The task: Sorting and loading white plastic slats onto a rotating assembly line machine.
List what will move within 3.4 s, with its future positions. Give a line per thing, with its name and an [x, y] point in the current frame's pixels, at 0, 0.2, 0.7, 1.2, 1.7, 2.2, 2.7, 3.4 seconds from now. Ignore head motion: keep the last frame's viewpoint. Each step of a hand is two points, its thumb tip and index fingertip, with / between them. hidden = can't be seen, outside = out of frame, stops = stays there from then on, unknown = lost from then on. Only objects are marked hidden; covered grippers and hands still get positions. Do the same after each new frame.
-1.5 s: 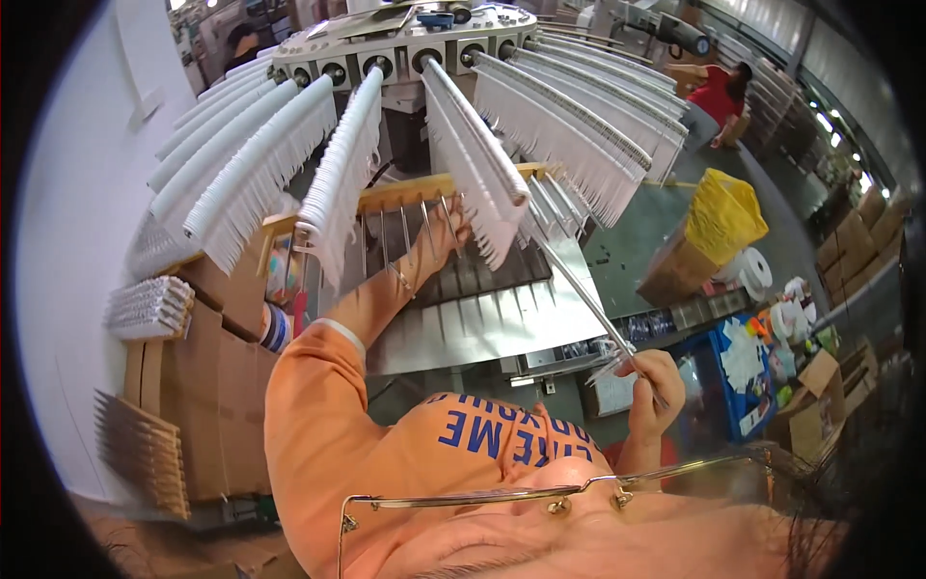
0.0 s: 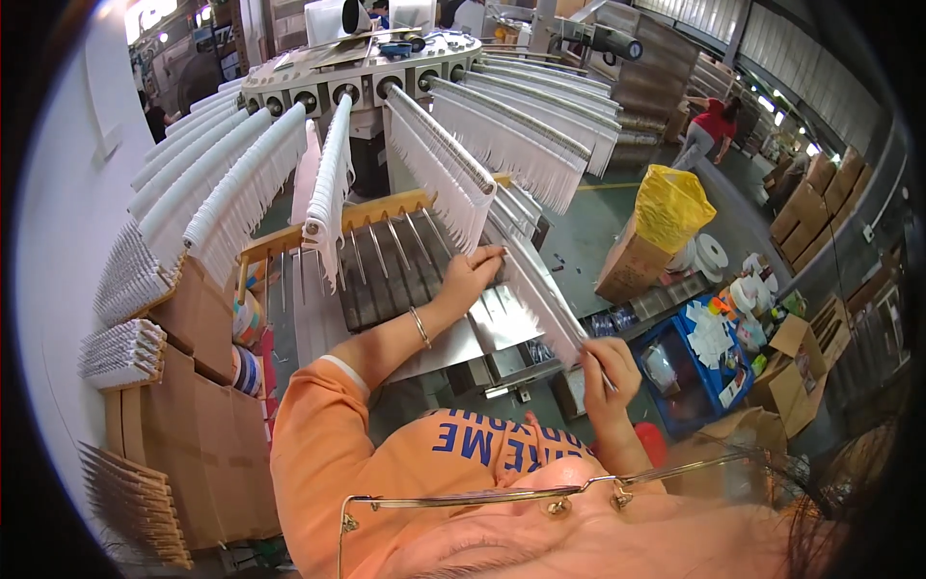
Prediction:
white fringed plastic slat: [544, 307] [565, 312] [545, 291] [604, 346] [633, 211] [606, 101] [535, 79] [521, 79]
thin metal rod: [550, 297] [567, 299] [547, 276] [610, 331] [634, 200] [608, 93] [537, 68] [524, 67]
left hand: [492, 258]/[495, 249] [479, 250]/[476, 224] [485, 262]/[503, 220] [552, 295]/[562, 279] [586, 187]/[585, 182] [559, 81]/[563, 64] [597, 185]/[599, 171] [562, 259]/[563, 251]
right hand: [592, 353]/[591, 342] [607, 360]/[607, 351] [615, 350]/[605, 338] [683, 353]/[680, 348] [681, 204]/[675, 206] [652, 109]/[644, 108] [587, 71]/[575, 73] [580, 68]/[575, 81]

